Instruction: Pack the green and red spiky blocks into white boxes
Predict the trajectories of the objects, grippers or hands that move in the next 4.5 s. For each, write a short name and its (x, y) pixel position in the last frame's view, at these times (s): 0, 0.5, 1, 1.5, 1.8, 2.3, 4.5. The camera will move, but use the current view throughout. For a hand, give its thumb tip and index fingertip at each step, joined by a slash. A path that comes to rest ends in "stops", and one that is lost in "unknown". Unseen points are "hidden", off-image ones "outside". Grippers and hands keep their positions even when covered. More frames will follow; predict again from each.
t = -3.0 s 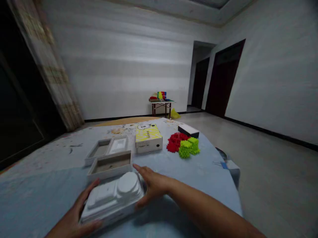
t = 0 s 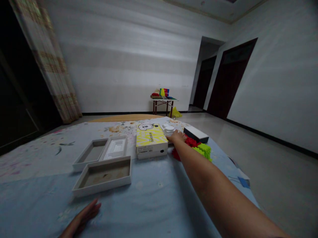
white box with stained brown interior: (104, 177) (104, 177) (104, 177) (106, 179) (96, 197) (88, 203) (66, 208)
white box with recessed tray: (115, 149) (115, 149) (115, 149) (115, 149) (115, 149) (118, 157) hidden
right hand: (166, 136)/(176, 132) (166, 133)/(172, 124) (112, 181)/(117, 162) (112, 160)/(119, 158) (103, 181)/(115, 175) (117, 173)/(124, 172) unknown

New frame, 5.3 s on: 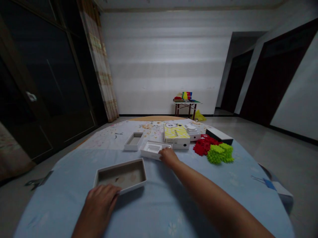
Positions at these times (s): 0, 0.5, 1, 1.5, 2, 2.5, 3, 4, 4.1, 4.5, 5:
white box with stained brown interior: (121, 177) (171, 178) (183, 183) (180, 184) (180, 184) (180, 184) (180, 184) (180, 184) (180, 184) (180, 187) (180, 188)
stack of green spiky blocks: (216, 151) (216, 151) (216, 151) (216, 149) (213, 148) (213, 148) (189, 158) (169, 190) stops
left hand: (118, 197)/(121, 193) (170, 195)/(172, 194) (168, 175)/(167, 171) (151, 169)/(153, 165) (151, 167)/(153, 166) (151, 167)/(154, 166) (154, 167)/(157, 167) (156, 170)/(159, 169) (157, 170)/(160, 169) (162, 173)/(163, 171) (162, 173)/(162, 172)
right hand: (161, 158)/(160, 156) (188, 154)/(185, 150) (235, 148)/(234, 141) (212, 149)/(225, 142) (211, 149)/(219, 142) (211, 150)/(216, 143) (192, 160)/(190, 146) (182, 198)/(163, 182) (181, 191)/(165, 179) (181, 184)/(177, 189) (171, 182)/(170, 184)

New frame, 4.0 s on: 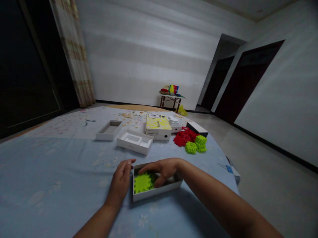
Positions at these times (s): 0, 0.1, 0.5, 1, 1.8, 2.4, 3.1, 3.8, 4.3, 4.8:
stack of green spiky blocks: (191, 147) (191, 147) (191, 147) (191, 147) (191, 147) (191, 145) (189, 146) (187, 143) (158, 174) (157, 178)
left hand: (131, 163)/(135, 161) (132, 163)/(136, 161) (138, 166)/(139, 164) (138, 166)/(139, 164) (137, 165)/(137, 164) (132, 162)/(133, 162) (134, 163)/(134, 163) stops
right hand: (156, 190)/(138, 175) (156, 183)/(140, 172) (157, 176)/(153, 181) (147, 175)/(146, 176) (157, 164)/(154, 161) (187, 146)/(197, 142) (187, 149)/(192, 142) (185, 149)/(187, 137) (165, 184)/(152, 167) (165, 188)/(152, 171)

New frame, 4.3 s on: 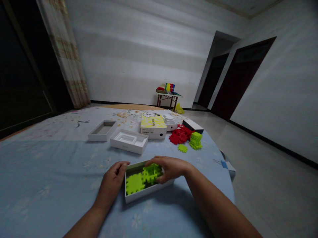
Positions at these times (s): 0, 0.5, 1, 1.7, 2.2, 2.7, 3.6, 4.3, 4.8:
stack of green spiky blocks: (152, 173) (151, 177) (152, 174) (153, 180) stops
single green spiky block: (182, 148) (182, 148) (182, 148) (182, 148) (182, 147) (147, 167) (130, 183) stops
right hand: (159, 183)/(145, 166) (158, 187)/(146, 170) (154, 188)/(144, 169) (155, 188)/(146, 176) (182, 151)/(183, 144) (151, 179)/(147, 159) (157, 169)/(148, 168) (194, 134)/(202, 129) (191, 134)/(194, 136)

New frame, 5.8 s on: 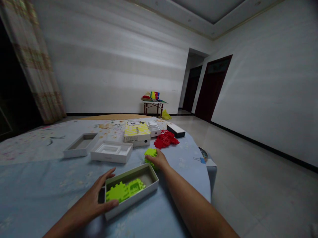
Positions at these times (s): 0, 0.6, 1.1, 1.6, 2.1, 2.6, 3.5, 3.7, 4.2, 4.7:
white box with stained brown interior: (131, 189) (118, 186) stops
few green spiky blocks: hidden hidden (153, 155) (153, 155) (130, 172) (122, 182) (118, 183) (118, 184) (113, 180) (104, 190)
left hand: (115, 198)/(114, 171) (101, 203)/(100, 169) (92, 177)/(97, 174) (92, 179)/(99, 177) (93, 179)/(99, 176) stops
right hand: (147, 157)/(152, 154) (148, 158)/(153, 155) (154, 153)/(157, 143) (152, 162)/(151, 150) (133, 183)/(122, 165) (127, 186)/(120, 169) (125, 188)/(118, 173) (121, 193)/(114, 173) (109, 192)/(107, 171) (145, 156)/(145, 148)

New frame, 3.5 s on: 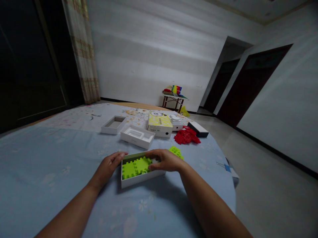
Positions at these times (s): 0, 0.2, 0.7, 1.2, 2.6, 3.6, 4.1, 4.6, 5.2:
few green spiky blocks: (143, 164) (142, 164) (138, 160) (131, 166) stops
right hand: (150, 170)/(144, 155) (147, 173)/(141, 154) (138, 169)/(136, 151) (170, 146)/(169, 139) (174, 154)/(175, 144) (174, 160)/(175, 146) (177, 155)/(177, 142) (173, 160)/(173, 146) (173, 161)/(173, 148)

